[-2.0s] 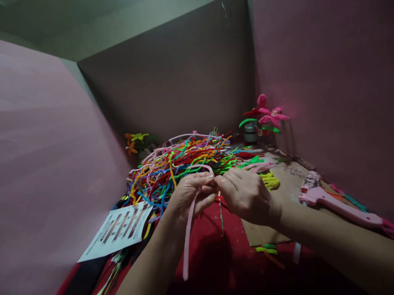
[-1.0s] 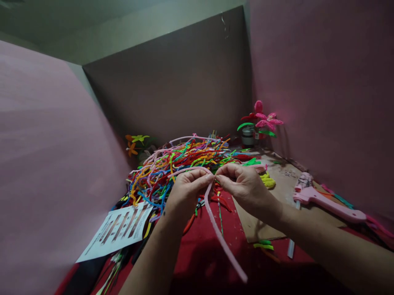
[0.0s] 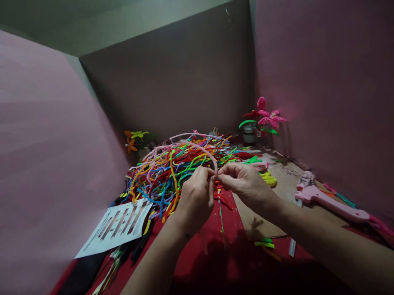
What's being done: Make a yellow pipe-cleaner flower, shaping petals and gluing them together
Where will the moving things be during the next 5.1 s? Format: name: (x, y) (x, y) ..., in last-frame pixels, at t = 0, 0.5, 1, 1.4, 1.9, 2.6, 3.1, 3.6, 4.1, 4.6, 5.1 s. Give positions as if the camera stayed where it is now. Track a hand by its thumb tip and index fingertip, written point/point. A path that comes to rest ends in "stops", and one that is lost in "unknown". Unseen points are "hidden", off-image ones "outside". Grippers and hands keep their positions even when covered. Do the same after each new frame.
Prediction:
pink pipe-cleaner petal: (215, 170) (214, 169) (213, 176) (206, 183) (210, 185) (217, 192) (223, 197) (219, 190) (216, 184) (213, 182) (223, 195)
left hand: (213, 179)/(217, 182) (211, 178)/(215, 182) (213, 180)/(211, 187) (203, 179)/(201, 185) (207, 181)/(205, 187) (211, 180)/(213, 183) (212, 178)/(215, 181) (207, 174)/(209, 178) (208, 174)/(207, 179) (205, 169)/(205, 172) (211, 172)/(213, 177)
right hand: (219, 178)/(218, 182) (218, 176)/(217, 182) (216, 183)/(219, 192) (229, 203)/(238, 217) (210, 182)/(211, 188) (209, 183)/(219, 193) (213, 185)/(219, 193) (210, 187)/(212, 193) (210, 189)/(211, 194) (211, 184)/(215, 193) (210, 185)/(213, 193)

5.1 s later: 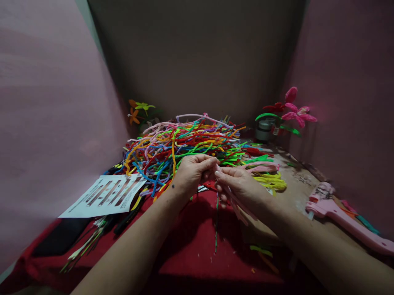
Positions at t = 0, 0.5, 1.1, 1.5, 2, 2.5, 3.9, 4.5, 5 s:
pink pipe-cleaner petal: (227, 188) (217, 174) (222, 175) (218, 178) (219, 177) (216, 176) (219, 173) (221, 171) (217, 169)
left hand: (218, 159)/(219, 166) (216, 158)/(214, 167) (218, 158)/(221, 166) (211, 154)/(213, 163) (216, 161)/(210, 170) (212, 157)/(208, 165) (211, 154)/(212, 160) (224, 168)/(221, 175) (222, 164)/(216, 174)
right hand: (215, 174)/(215, 183) (215, 178)/(214, 187) (217, 175)/(218, 184) (215, 183)/(217, 192) (217, 182)/(218, 192) (217, 182)/(220, 191) (221, 180)/(222, 190) (220, 181)/(222, 190) (221, 178)/(220, 186)

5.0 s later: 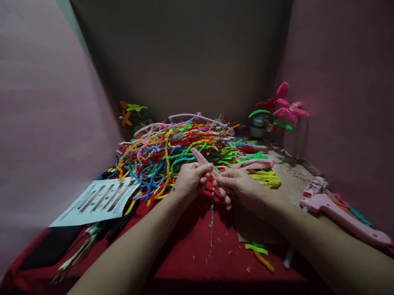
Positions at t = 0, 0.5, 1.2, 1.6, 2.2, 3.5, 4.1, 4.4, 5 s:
pink pipe-cleaner petal: (210, 169) (213, 172) (222, 182) (221, 187) (221, 187) (216, 180) (218, 167) (219, 169) (226, 182)
left hand: (214, 164)/(209, 174) (205, 158)/(204, 149) (218, 189)/(217, 197) (218, 188)/(218, 194) (221, 187)/(222, 191) (215, 185)/(215, 192) (217, 172)/(219, 174) (217, 172)/(219, 174) (218, 180)/(220, 186)
right hand: (214, 178)/(214, 186) (218, 180)/(219, 187) (224, 196)/(227, 202) (225, 191)/(228, 197) (221, 190)/(226, 197) (217, 183)/(219, 182) (220, 174)/(220, 175) (221, 174)/(218, 179) (227, 182)/(231, 184)

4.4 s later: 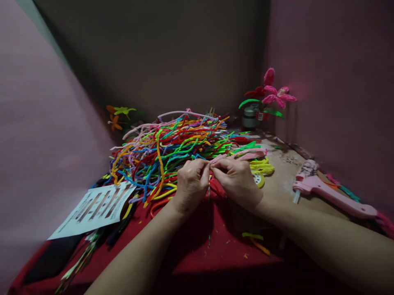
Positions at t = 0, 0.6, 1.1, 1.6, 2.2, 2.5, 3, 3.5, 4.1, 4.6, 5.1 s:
pink pipe-cleaner petal: (211, 164) (218, 176) (215, 174) (211, 174) (199, 154) (199, 159) (202, 165) (201, 168) (201, 172) (201, 172) (204, 164)
left hand: (208, 167)/(211, 169) (210, 175)/(213, 181) (206, 172)/(209, 178) (201, 177)/(207, 180) (211, 163)/(214, 167) (211, 165)/(211, 171) (200, 156)/(197, 161) (192, 153)/(190, 158) (188, 154)/(188, 164) (185, 154)/(182, 164) (198, 152)/(207, 156)
right hand: (213, 168)/(211, 174) (219, 176)/(223, 178) (216, 175)/(215, 179) (209, 179)/(217, 187) (212, 162)/(216, 168) (209, 173)/(212, 176) (208, 177)/(216, 181) (206, 180)/(214, 186) (206, 184)/(215, 191) (207, 184)/(214, 191) (209, 175)/(215, 182)

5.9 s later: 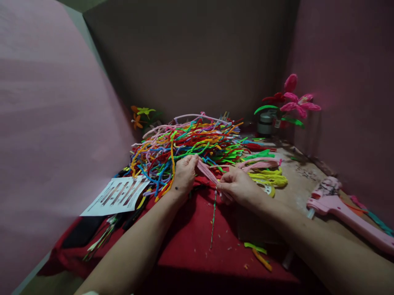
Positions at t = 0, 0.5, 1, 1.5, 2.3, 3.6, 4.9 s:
pink pipe-cleaner petal: (209, 175) (210, 177) (225, 153) (235, 159) (236, 159) (214, 174) (214, 179)
left hand: (200, 156)/(202, 161) (198, 158)/(201, 163) (214, 164)/(215, 166) (221, 169)/(222, 180) (224, 171)/(227, 178) (214, 166)/(215, 170) (206, 160)/(206, 167)
right hand: (216, 189)/(222, 195) (214, 187)/(219, 191) (221, 169)/(222, 168) (227, 163)/(229, 169) (224, 166)/(225, 170) (213, 190)/(217, 199) (213, 188)/(217, 194)

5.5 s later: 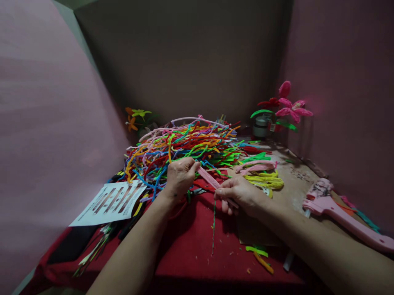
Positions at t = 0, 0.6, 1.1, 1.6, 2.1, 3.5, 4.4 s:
pink pipe-cleaner petal: (212, 181) (210, 177) (209, 181) (211, 168) (210, 180) (234, 163) (243, 156)
left hand: (198, 163)/(197, 171) (198, 160)/(195, 166) (197, 161)/(190, 168) (223, 174)/(226, 174) (203, 158)/(205, 163) (229, 184)/(223, 193) (235, 166)/(233, 173)
right hand: (214, 192)/(216, 200) (214, 187)/(217, 198) (212, 192)/(218, 204) (212, 182)/(217, 197) (211, 188)/(213, 199) (226, 168)/(228, 173) (208, 219)/(208, 220)

